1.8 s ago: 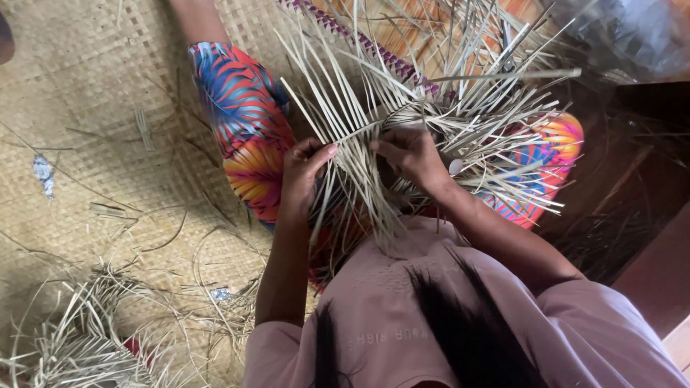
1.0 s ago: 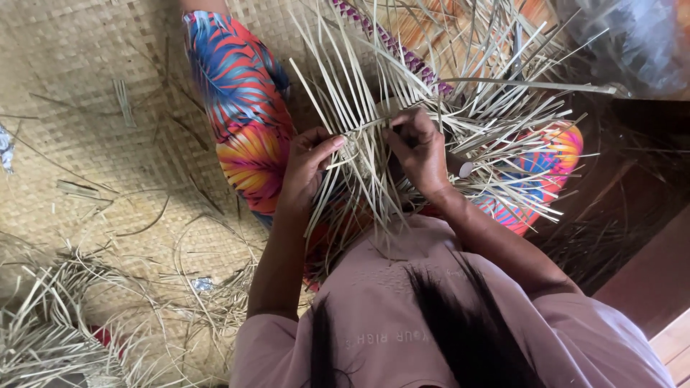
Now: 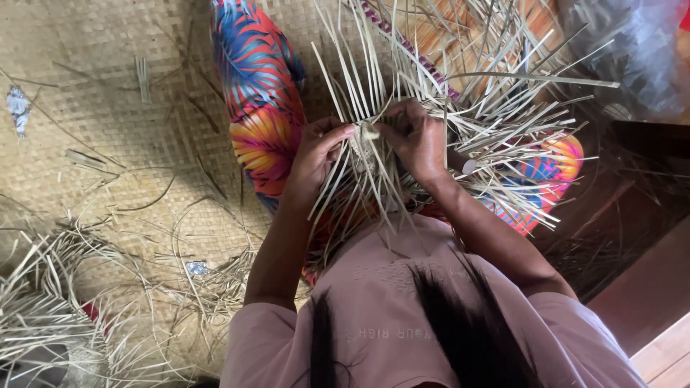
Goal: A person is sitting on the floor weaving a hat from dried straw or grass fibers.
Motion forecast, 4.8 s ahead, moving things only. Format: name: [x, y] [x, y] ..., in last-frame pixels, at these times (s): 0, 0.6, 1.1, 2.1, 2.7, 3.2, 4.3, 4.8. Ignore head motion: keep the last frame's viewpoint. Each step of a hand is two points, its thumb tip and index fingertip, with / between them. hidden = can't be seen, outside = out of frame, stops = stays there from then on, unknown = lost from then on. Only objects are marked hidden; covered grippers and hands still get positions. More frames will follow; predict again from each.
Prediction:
left hand: [356, 129]/[350, 131] [349, 123]/[346, 127] [349, 124]/[346, 127] [344, 139]/[338, 137] [345, 139]/[338, 140] [345, 140]/[337, 139] [339, 136]/[331, 138] [335, 122]/[330, 117]
right hand: [378, 128]/[388, 116] [376, 134]/[362, 131] [364, 139]/[361, 131] [358, 163]/[353, 140] [365, 172]/[359, 141] [368, 164]/[361, 134] [369, 164]/[379, 123] [387, 139]/[367, 100]

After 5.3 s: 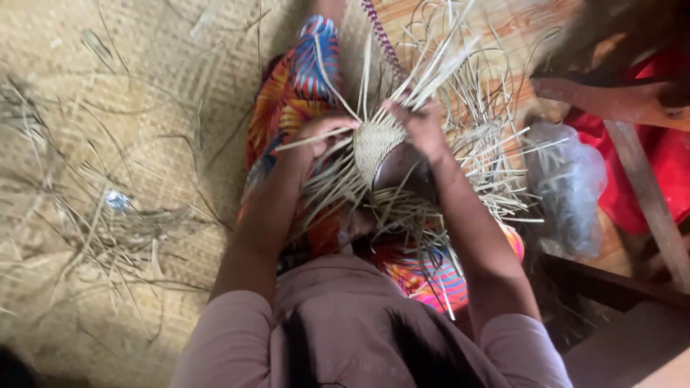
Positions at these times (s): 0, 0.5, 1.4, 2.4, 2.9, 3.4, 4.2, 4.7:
partly woven straw hat on a round mold: [390, 156] [388, 154] [393, 147] [391, 145] [389, 145] [389, 143] [384, 140] [383, 142]
left hand: [357, 125]/[350, 123] [361, 119]/[353, 119] [358, 116]/[355, 115] [360, 114]/[358, 111] [360, 114]/[356, 111] [362, 113]/[360, 108] [351, 109]/[345, 110] [352, 111]/[350, 106]
right hand: [383, 110]/[387, 104] [375, 126]/[382, 112] [401, 116]/[405, 112] [388, 126]/[393, 110] [377, 119]/[386, 112] [369, 115]/[377, 108] [358, 115]/[367, 111] [357, 114]/[368, 112]

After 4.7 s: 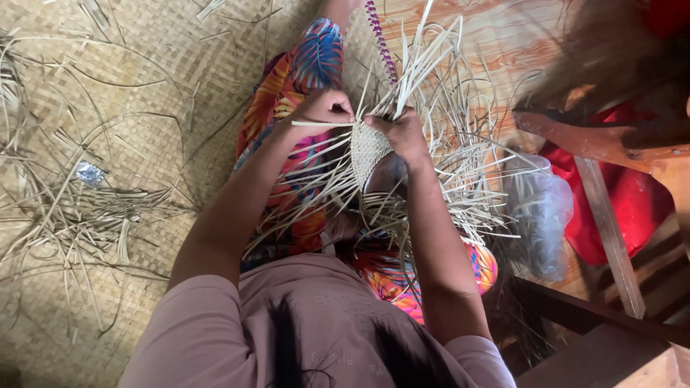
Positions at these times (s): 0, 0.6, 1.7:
right hand: [362, 126]/[374, 127] [360, 126]/[366, 119] [353, 122]/[360, 119]

